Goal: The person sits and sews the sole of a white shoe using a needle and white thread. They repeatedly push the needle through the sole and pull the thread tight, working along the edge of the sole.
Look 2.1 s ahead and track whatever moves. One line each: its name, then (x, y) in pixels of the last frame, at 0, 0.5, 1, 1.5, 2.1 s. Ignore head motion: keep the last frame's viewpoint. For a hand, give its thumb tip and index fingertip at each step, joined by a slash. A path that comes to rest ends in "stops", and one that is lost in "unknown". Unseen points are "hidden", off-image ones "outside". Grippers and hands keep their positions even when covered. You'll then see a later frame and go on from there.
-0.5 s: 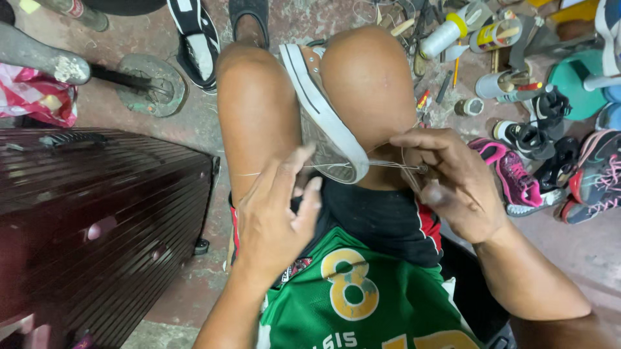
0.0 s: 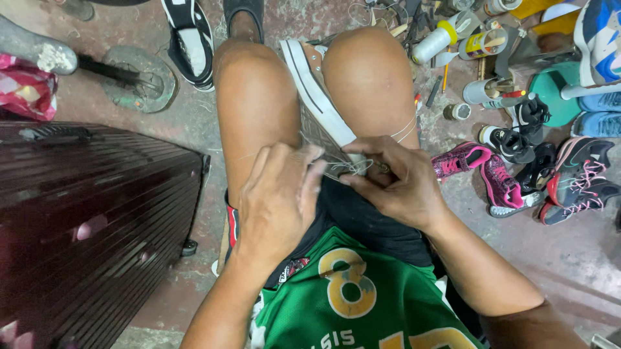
white thread: (335, 165) (292, 175) (303, 167) (338, 165) (309, 136)
sewing awl needle: (378, 169) (377, 169) (389, 169) (395, 173) hidden
left hand: (317, 173)/(311, 162) (226, 188)/(199, 218) (266, 170)/(246, 147) (336, 168)/(310, 186) (334, 167)/(310, 187)
right hand: (349, 181)/(352, 147) (347, 177)/(349, 147) (362, 197)/(373, 121) (391, 184)/(391, 173) (344, 200)/(362, 135)

